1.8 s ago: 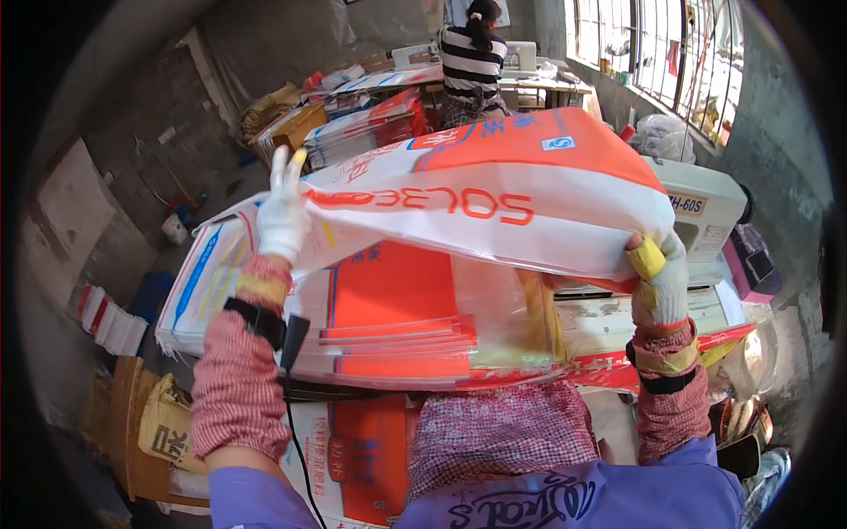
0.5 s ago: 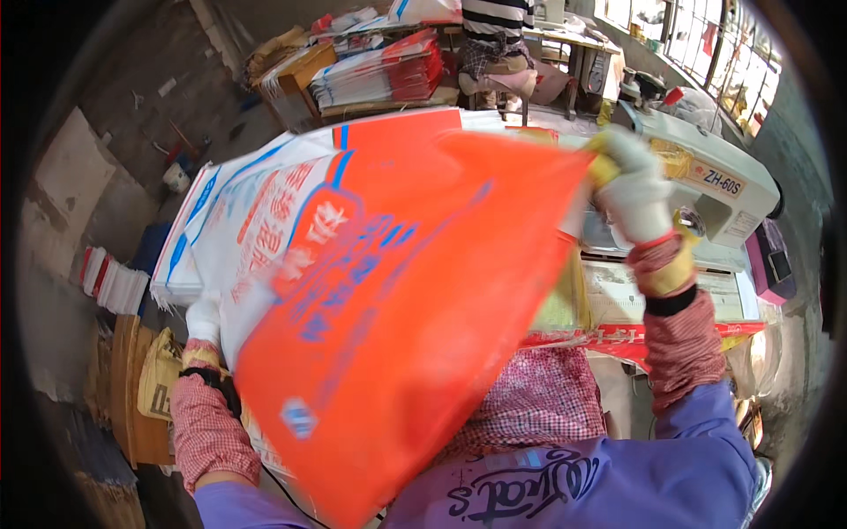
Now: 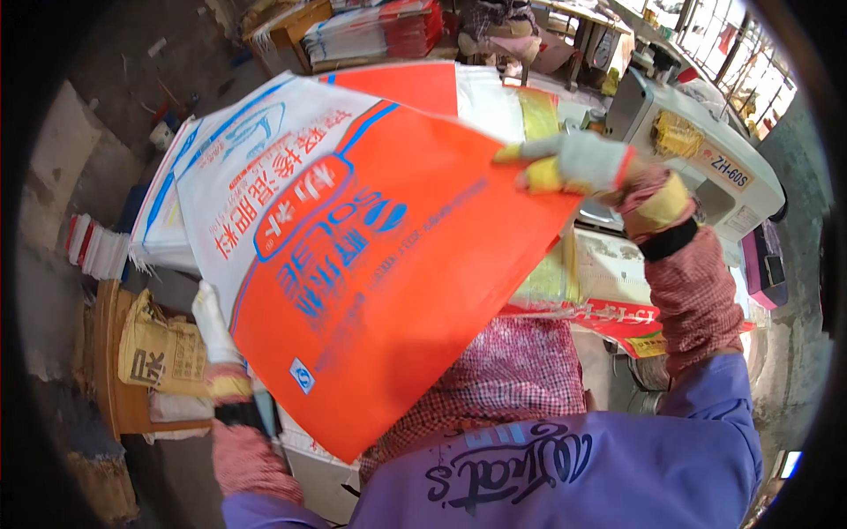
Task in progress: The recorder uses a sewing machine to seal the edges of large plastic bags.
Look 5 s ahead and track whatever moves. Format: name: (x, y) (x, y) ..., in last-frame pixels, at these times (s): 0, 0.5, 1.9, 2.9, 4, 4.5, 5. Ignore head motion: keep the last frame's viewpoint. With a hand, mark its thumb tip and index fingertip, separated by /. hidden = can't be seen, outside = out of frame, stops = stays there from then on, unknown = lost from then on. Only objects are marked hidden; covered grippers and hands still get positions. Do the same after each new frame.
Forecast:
orange and white plastic bag with clear liner: (337, 238) (340, 271) (302, 394) (328, 382) stops
orange and white plastic bag with clear liner: (390, 85) (390, 85) (390, 85) (390, 85) (390, 85) (380, 145) (378, 147)
left hand: (209, 286)/(218, 277) (345, 398)/(350, 404) (389, 464)/(386, 471) (372, 147)/(369, 130) (64, 392)/(72, 345) (529, 17)/(505, 30) (420, 73)/(427, 77)
right hand: (529, 189)/(508, 160) (544, 242)/(540, 206) (392, 328)/(384, 324) (420, 367)/(407, 353) (496, 187)/(485, 197) (480, 187)/(479, 188) (499, 195)/(506, 193)

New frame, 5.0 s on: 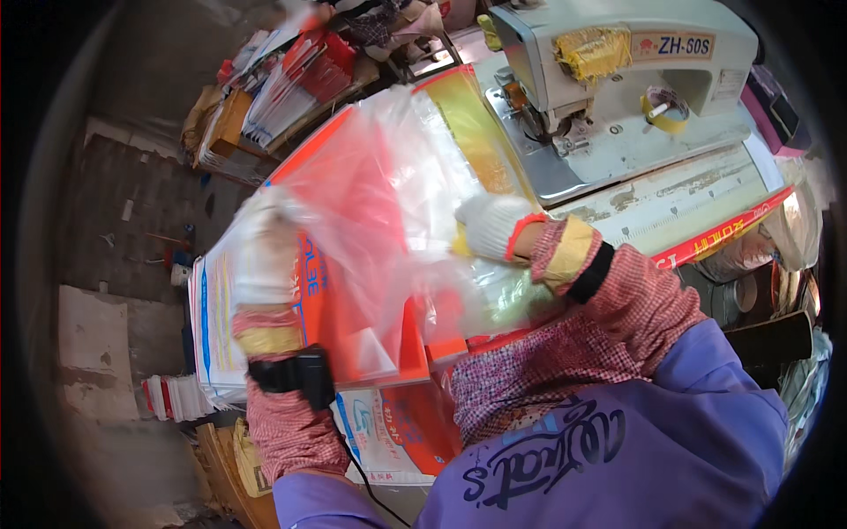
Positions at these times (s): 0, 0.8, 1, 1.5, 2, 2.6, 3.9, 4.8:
orange and white plastic bag with clear liner: (315, 271) (327, 316) (347, 324) (314, 254) (363, 257) (363, 265) (450, 304) (429, 257)
left hand: (293, 200)/(299, 199) (365, 134)/(354, 103) (401, 162)/(391, 153) (292, 60)/(278, 64) outside (386, 5)/outside (490, 139)/(491, 136) (572, 149)/(565, 137)
right hand: (447, 235)/(457, 221) (353, 215)/(340, 181) (341, 263)/(325, 231) (368, 324)/(359, 310) (527, 284)/(516, 280) (521, 230)/(512, 210) (623, 337)/(625, 297) (548, 173)/(534, 164)

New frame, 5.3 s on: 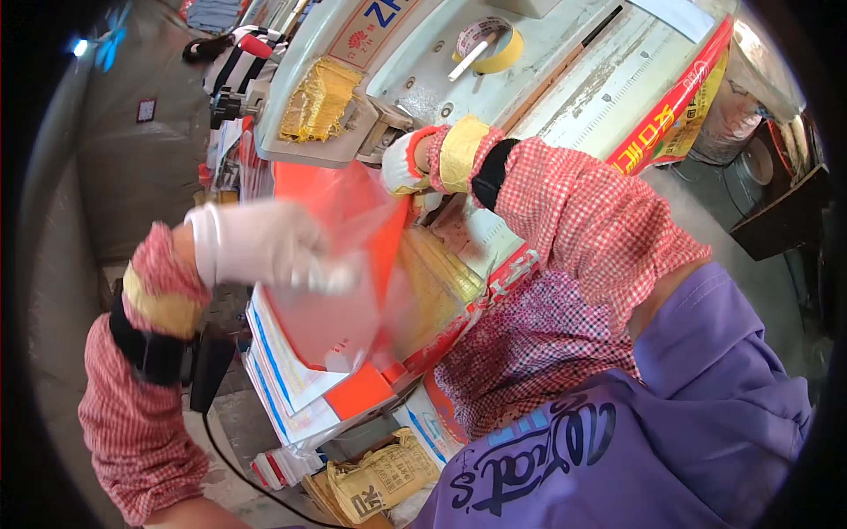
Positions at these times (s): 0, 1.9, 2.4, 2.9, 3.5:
orange and white plastic bag with clear liner: (337, 271) (339, 271) (353, 284) (318, 270) (323, 280)
left hand: (369, 295)/(329, 293) (317, 293)/(290, 271) (330, 307)/(306, 281) (486, 352)/(490, 341) (470, 388)/(458, 388)
right hand: (419, 199)/(410, 191) (450, 265)/(429, 279) (463, 189)/(462, 203) (456, 164)/(459, 168) (429, 217)/(431, 212)

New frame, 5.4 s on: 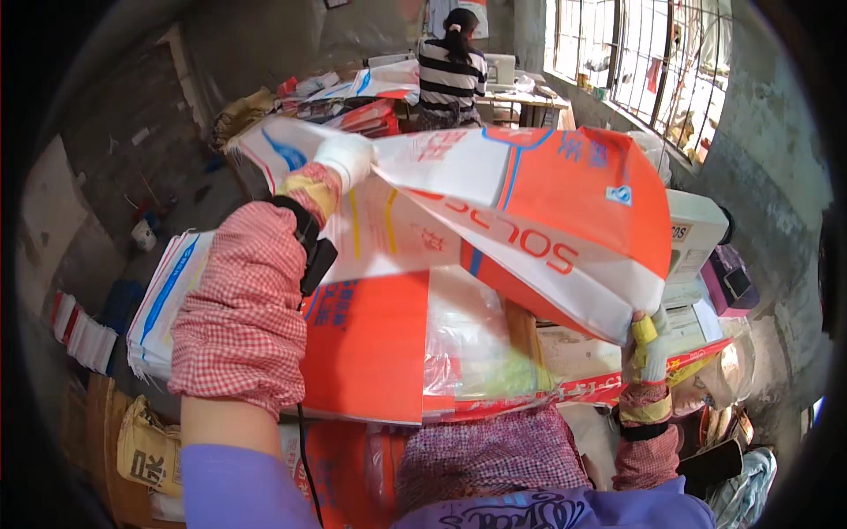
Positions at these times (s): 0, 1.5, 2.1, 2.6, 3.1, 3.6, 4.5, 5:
orange and white plastic bag with clear liner: (457, 205) (314, 374) (324, 407) (279, 443) (280, 483) (306, 492) (335, 504) (335, 504)
left hand: (364, 161)/(368, 162) (277, 467)/(298, 453) (323, 513)/(321, 528) (329, 515)/(332, 520) outside outside (293, 465)/(281, 456) (425, 352)/(421, 343)
right hand: (642, 309)/(641, 287) (456, 327)/(440, 306) (405, 363)/(396, 349) (461, 363)/(442, 354) (407, 453)/(384, 443) (377, 421)/(377, 426) (395, 464)/(382, 459) (459, 430)/(444, 419)

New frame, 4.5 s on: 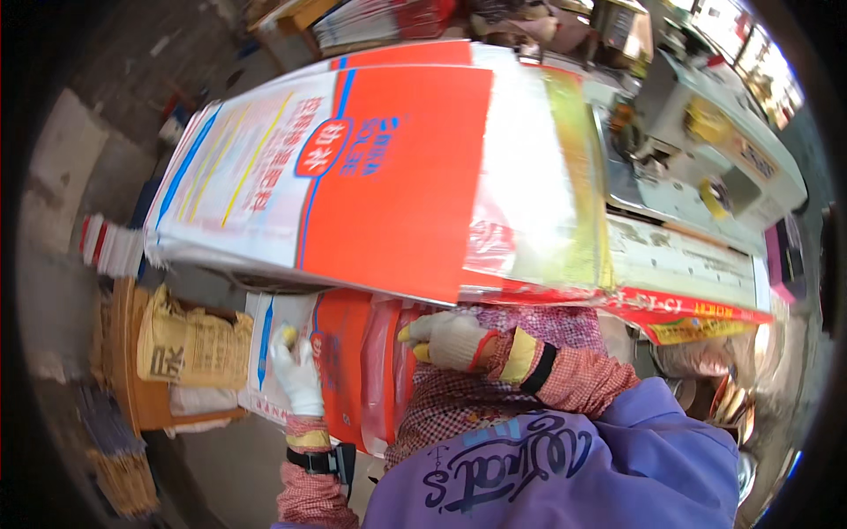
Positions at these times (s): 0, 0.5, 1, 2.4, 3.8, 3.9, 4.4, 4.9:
orange and white plastic bag with clear liner: (331, 159) (331, 159) (338, 160) (337, 183) (311, 190) (330, 151) (426, 169) (429, 180)
left hand: (305, 343)/(294, 333) (475, 212)/(470, 201) (488, 212)/(482, 202) (352, 211)/(337, 208) outside outside outside outside
right hand: (419, 349)/(406, 340) (504, 318)/(488, 300) (569, 240)/(554, 227) (467, 136)/(464, 138) (367, 210)/(358, 188) (369, 256)/(362, 258) (585, 250)/(575, 234) (632, 228)/(633, 198)

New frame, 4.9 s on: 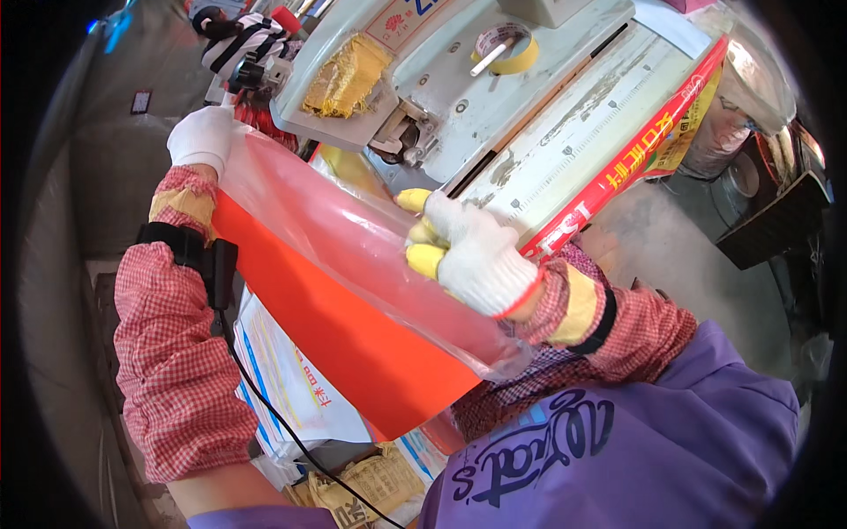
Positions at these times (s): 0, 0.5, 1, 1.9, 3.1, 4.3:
orange and white plastic bag with clear liner: (337, 324) (335, 322) (403, 326) (410, 316) (333, 209) (340, 268)
left hand: (229, 112)/(221, 118) (222, 138)/(227, 137) (352, 164)/(352, 163) (368, 166)/(371, 162) (453, 232)/(446, 208) (472, 417)/(458, 410)
right hand: (415, 260)/(409, 216) (392, 291)/(399, 267) (537, 308)/(527, 296) (548, 314)/(537, 274) (409, 189)/(413, 190) (423, 219)/(432, 200)

